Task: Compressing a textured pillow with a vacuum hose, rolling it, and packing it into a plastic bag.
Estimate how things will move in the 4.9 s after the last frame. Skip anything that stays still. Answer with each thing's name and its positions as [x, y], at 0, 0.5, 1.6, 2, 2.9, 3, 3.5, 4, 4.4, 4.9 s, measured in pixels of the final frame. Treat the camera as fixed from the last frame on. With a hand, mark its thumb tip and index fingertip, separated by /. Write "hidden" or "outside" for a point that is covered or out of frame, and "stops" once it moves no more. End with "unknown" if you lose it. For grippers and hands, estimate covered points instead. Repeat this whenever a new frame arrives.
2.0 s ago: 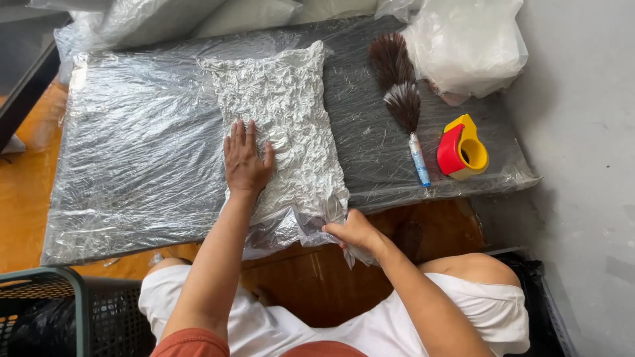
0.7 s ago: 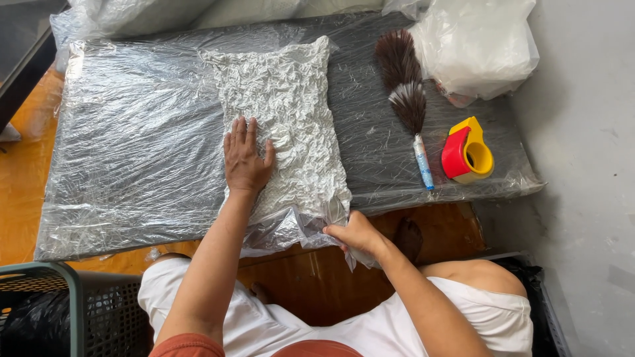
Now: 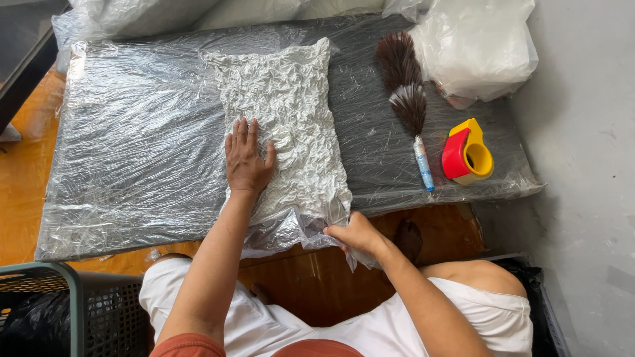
white textured pillow in clear plastic bag: [285, 137] [284, 137] [285, 138] [286, 138] [280, 144] [279, 144] [273, 145] [271, 144] [268, 145] [279, 133]
vacuum hose with gray nozzle: [363, 257] [363, 257] [364, 257] [363, 254] [348, 258] [347, 259] [343, 267] [344, 269] [313, 272] [199, 273]
left hand: [271, 144]/[255, 121] [271, 144]/[255, 122] [270, 144]/[254, 122] [277, 145]/[255, 123] [350, 244]/[360, 263] [349, 248]/[357, 263] [344, 264]/[346, 274] [349, 285]/[351, 296] [302, 287]/[323, 297] [107, 312]/[145, 295]
right hand: [329, 233]/[337, 239] [329, 233]/[337, 239] [329, 233]/[335, 238] [326, 232]/[333, 234] [311, 217]/[319, 222] [308, 216]/[318, 222] [301, 210]/[312, 209] [306, 198]/[313, 204] [315, 191]/[322, 199] [341, 196]/[353, 202]

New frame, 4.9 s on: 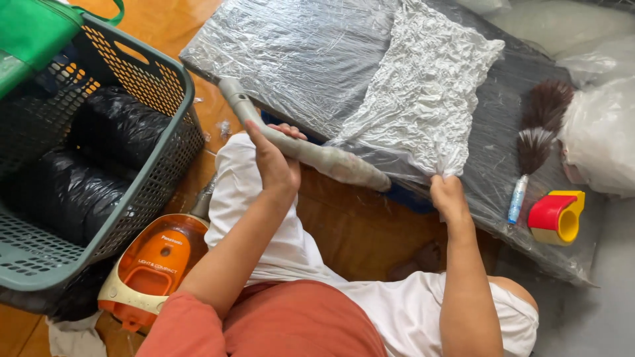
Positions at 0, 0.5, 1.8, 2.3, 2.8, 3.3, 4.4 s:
white textured pillow in clear plastic bag: [422, 91] [425, 88] [426, 100] [412, 123] [429, 95] [434, 93] [490, 41]
vacuum hose with gray nozzle: [303, 151] [334, 168] [390, 215] stops
left hand: [246, 123]/[276, 132] [281, 139]/[303, 145] [232, 158]/[236, 170] [175, 309]/[144, 314] [170, 301]/[145, 316] [251, 128]/[239, 129] [570, 68]/[525, 46]
right hand: [433, 176]/[434, 188] [430, 177]/[431, 184] [437, 182]/[437, 184] [438, 187]/[431, 187] [433, 183]/[430, 192] [436, 186]/[433, 193] [425, 170]/[419, 187]

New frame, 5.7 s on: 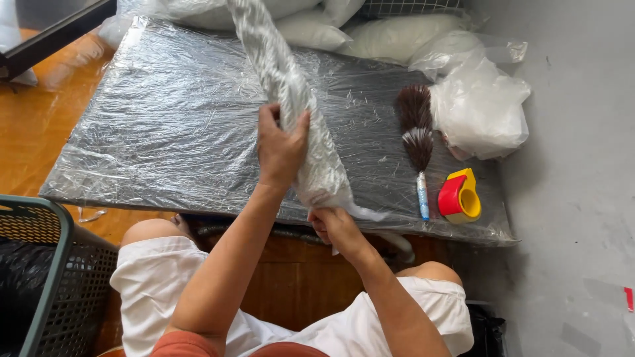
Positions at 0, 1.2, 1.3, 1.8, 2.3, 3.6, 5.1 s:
white textured pillow in clear plastic bag: [293, 104] [287, 141] [289, 136] [294, 126] [295, 130] [309, 157] [315, 155]
left hand: [314, 115]/[287, 108] [249, 196]/[249, 204] [248, 186]/[244, 190] [235, 168]/[211, 171] [321, 211]/[326, 212] stops
right hand: [314, 209]/[311, 222] [342, 209]/[338, 227] [344, 205]/[338, 222] [320, 208]/[327, 217] [321, 219]/[327, 221] [616, 331]/[622, 337] outside

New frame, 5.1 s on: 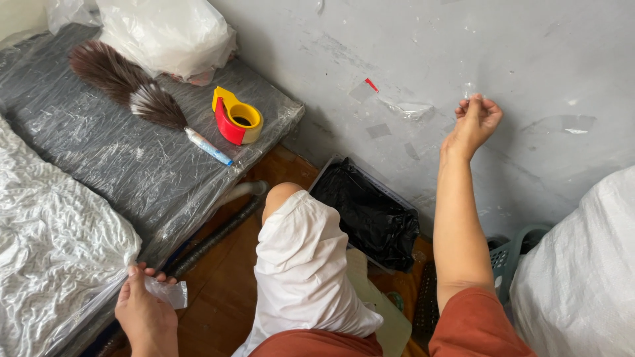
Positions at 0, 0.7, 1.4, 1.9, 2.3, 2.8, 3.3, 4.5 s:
white textured pillow in clear plastic bag: [48, 238] outside outside [11, 253] [8, 256] [16, 256] [21, 252] [32, 257]
strip of clear tape: [468, 92] [294, 176] [146, 273] [148, 265] [147, 267] [167, 263] [175, 255] hidden
left hand: [131, 265]/[142, 265] [146, 260]/[157, 257] [145, 266]/[161, 260] [147, 264]/[160, 263] [143, 267]/[157, 267] [141, 267]/[158, 271] [144, 267]/[170, 267] [148, 275]/[174, 273]
right hand: [477, 98]/[482, 103] [288, 152]/[294, 141] [155, 272]/[132, 260] [151, 270]/[150, 252] [157, 271]/[148, 258] [162, 255]/[173, 250] [181, 242]/[180, 248] [158, 283]/[163, 287]

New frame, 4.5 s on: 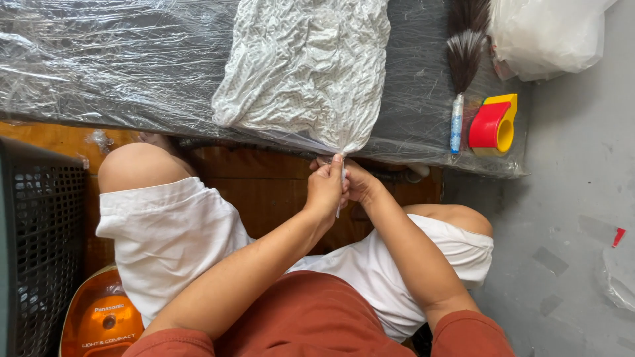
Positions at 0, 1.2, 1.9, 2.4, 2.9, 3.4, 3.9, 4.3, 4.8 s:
white textured pillow in clear plastic bag: [308, 60] [307, 55] [308, 65] [308, 65] [303, 67] [307, 68] [314, 41] [318, 36] [319, 37]
strip of clear tape: hidden hidden [347, 164] [336, 165] [334, 170] [355, 168] [345, 161] [347, 160] hidden
left hand: [338, 155]/[348, 173] [337, 169]/[342, 175] [344, 170]/[356, 179] [344, 170]/[356, 171] [346, 175]/[348, 181] [346, 172]/[352, 180] [343, 164]/[351, 180] stops
right hand: [323, 161]/[322, 168] [333, 161]/[335, 160] [349, 173]/[353, 165] [331, 175]/[328, 173] [325, 182]/[332, 161] [366, 171]/[366, 164] [339, 167]/[343, 156] [348, 169]/[360, 160] [348, 163]/[345, 158]

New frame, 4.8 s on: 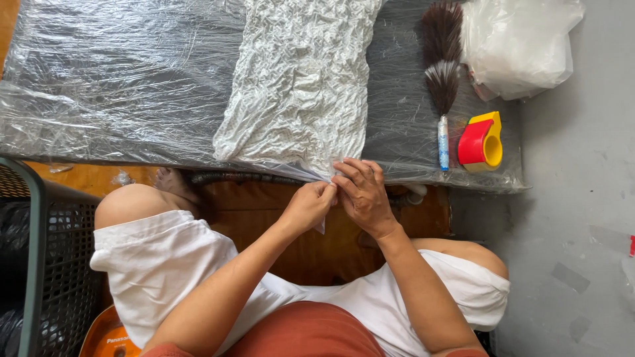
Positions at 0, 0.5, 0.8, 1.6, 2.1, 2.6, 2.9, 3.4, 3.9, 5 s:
white textured pillow in clear plastic bag: [301, 79] [316, 80] [325, 91] [320, 88] [317, 80] [322, 67] [324, 61] [323, 55] [316, 44] [321, 73]
left hand: [335, 186]/[334, 204] [348, 203]/[356, 189] [354, 197]/[365, 174] [343, 179]/[349, 165] [347, 216]/[357, 203] [344, 153]/[363, 110] [345, 148]/[350, 120] [345, 126]/[348, 98] [326, 111]/[320, 58] [314, 101]/[301, 85]
right hand: [336, 185]/[333, 180] [356, 172]/[358, 173] [363, 182]/[366, 182] [344, 179]/[361, 153] [355, 156]/[368, 137] [370, 133]/[375, 130] [364, 135]/[370, 131] [336, 147]/[355, 85] [348, 117]/[346, 70] [354, 98]/[346, 86]

